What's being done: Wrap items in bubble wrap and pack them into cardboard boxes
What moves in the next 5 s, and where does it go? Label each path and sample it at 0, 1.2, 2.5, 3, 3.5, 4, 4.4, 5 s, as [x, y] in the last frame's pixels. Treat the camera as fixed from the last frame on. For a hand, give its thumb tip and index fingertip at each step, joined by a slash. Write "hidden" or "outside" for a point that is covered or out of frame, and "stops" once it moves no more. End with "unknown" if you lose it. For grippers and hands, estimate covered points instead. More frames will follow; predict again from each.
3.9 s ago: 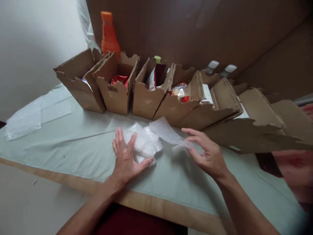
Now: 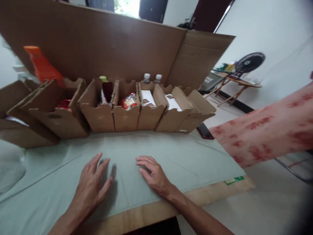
short bubble wrap sheet: hidden hidden hidden hidden [3, 159] [136, 169] [145, 178] [140, 172]
cardboard box with red snack packets: [197, 112] [199, 141] hidden [181, 125] stops
left hand: [108, 174]/[109, 161] [136, 172]/[135, 160] [161, 156]/[151, 137] [93, 198]/[99, 182] [21, 170]/[24, 173] [117, 182]/[112, 168] [125, 177]/[119, 159] [140, 184]/[138, 163]
right hand: [140, 169]/[135, 166] [197, 128]/[187, 129] unknown

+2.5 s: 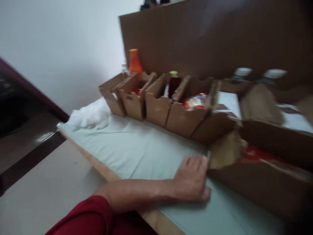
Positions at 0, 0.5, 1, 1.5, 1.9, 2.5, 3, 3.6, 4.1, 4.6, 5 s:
short bubble wrap sheet: hidden hidden [103, 115] [168, 176] [174, 192] [171, 182] [175, 187] [170, 184] [169, 186] [179, 204] [168, 187]
left hand: [209, 189]/[204, 157] [127, 166]/[134, 159] [106, 124]/[106, 126] [146, 170]/[147, 156] [154, 172]/[156, 154] [165, 192]/[172, 171] [158, 190]/[163, 172] [148, 186]/[154, 169] [145, 174]/[149, 160] [152, 165]/[164, 157] [149, 186]/[168, 186]

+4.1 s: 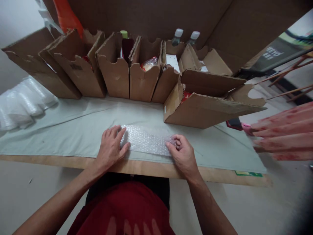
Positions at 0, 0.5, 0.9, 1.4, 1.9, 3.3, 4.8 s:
short bubble wrap sheet: [147, 140] [157, 147] [146, 141] [144, 135] [144, 133] [142, 146] [200, 100]
left hand: [126, 141]/[125, 129] [130, 131]/[138, 121] [132, 147]/[147, 139] [135, 147]/[137, 136] [138, 153]/[140, 142] [137, 146]/[139, 140] [189, 113]/[199, 113]
right hand: [166, 142]/[168, 139] [168, 157]/[178, 139] [151, 166]/[151, 153] [159, 158]/[157, 147] [149, 149]/[144, 148] [148, 144]/[145, 142] [207, 97]/[204, 98]

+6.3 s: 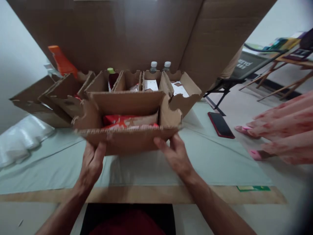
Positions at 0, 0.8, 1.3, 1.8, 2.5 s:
cardboard box with red snack packets: [130, 124] [145, 129] [192, 150] [226, 127] [211, 103]
left hand: [104, 139]/[104, 129] [102, 152]/[106, 137] [177, 205]/[160, 164] [224, 186]/[218, 161] [177, 175]/[180, 168]
right hand: [156, 136]/[157, 129] [168, 143]/[168, 131] unknown

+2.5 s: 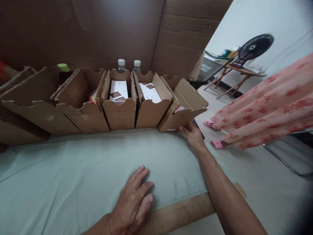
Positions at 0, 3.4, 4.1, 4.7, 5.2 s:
long bubble wrap strip: hidden outside outside [77, 217] [84, 195]
cardboard box with red snack packets: [182, 104] hidden [168, 109] stops
left hand: [150, 196]/[154, 185] outside [25, 226]/[49, 218] outside/[60, 210] [31, 216]/[31, 213]
right hand: [179, 126]/[179, 121] [106, 188]/[108, 174] [74, 211]/[88, 203] [101, 187]/[113, 178] [135, 190]/[125, 195]

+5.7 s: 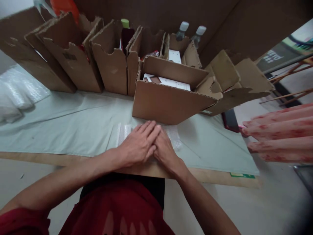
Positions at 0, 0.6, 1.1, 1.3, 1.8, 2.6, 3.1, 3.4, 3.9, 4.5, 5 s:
long bubble wrap strip: [147, 137] [136, 138] [133, 141] [134, 140] [144, 140] [152, 141] [152, 143] [143, 141] [131, 151] [123, 143] [121, 130]
left hand: [155, 149]/[161, 131] [100, 146]/[105, 141] [109, 133]/[106, 130] [110, 130]/[106, 129] [121, 129]/[127, 119] [126, 139]/[132, 123] [119, 144]/[126, 130] [105, 130]/[104, 122] [102, 109]/[103, 103] [102, 157]/[120, 146] [113, 154]/[114, 143]
right hand: [147, 139]/[142, 126] [165, 143]/[166, 128] [165, 142]/[166, 129] [166, 145]/[168, 131] [165, 144]/[164, 131] [169, 147]/[177, 131] [188, 151]/[187, 140] [179, 140]/[178, 132] [157, 169]/[151, 155] [134, 172]/[126, 172] [144, 153]/[134, 147]

